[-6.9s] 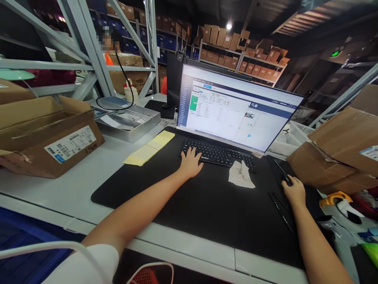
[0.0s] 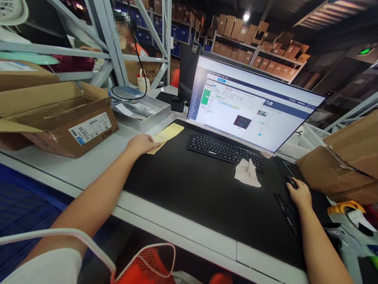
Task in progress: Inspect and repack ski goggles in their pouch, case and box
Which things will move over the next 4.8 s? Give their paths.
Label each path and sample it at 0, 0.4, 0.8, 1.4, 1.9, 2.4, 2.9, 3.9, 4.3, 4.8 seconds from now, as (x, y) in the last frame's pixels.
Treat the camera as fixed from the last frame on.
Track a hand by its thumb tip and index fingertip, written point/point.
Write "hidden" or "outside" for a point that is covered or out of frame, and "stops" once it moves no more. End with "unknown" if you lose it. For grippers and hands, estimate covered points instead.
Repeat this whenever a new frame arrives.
left hand: (163, 145)/(154, 145) (160, 140)/(154, 146) (164, 156)/(157, 138) (157, 138)/(152, 132) (155, 139)/(150, 134) (155, 144)/(150, 134) (157, 140)/(152, 133) unknown

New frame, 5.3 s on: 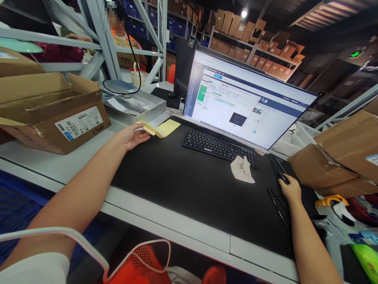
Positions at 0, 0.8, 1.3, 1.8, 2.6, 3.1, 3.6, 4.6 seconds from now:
left hand: (146, 127)/(147, 125) (151, 127)/(148, 126) (152, 125)/(148, 128) (150, 130)/(148, 134) (147, 134)/(149, 130) (155, 133)/(154, 129) (158, 134)/(152, 135) (156, 133)/(148, 137)

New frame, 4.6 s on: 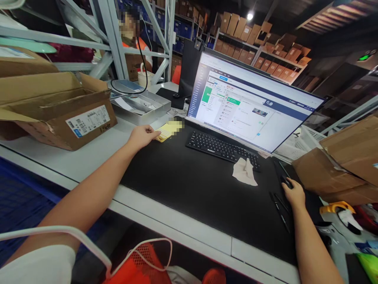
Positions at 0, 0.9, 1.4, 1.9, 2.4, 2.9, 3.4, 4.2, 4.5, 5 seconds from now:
left hand: (161, 132)/(153, 136) (160, 134)/(158, 132) (160, 136)/(161, 129) (159, 133)/(160, 134) (157, 131)/(159, 130) (157, 141)/(156, 136) (162, 147)/(152, 135) (160, 139)/(152, 142) (156, 138)/(152, 141) (159, 140)/(155, 142)

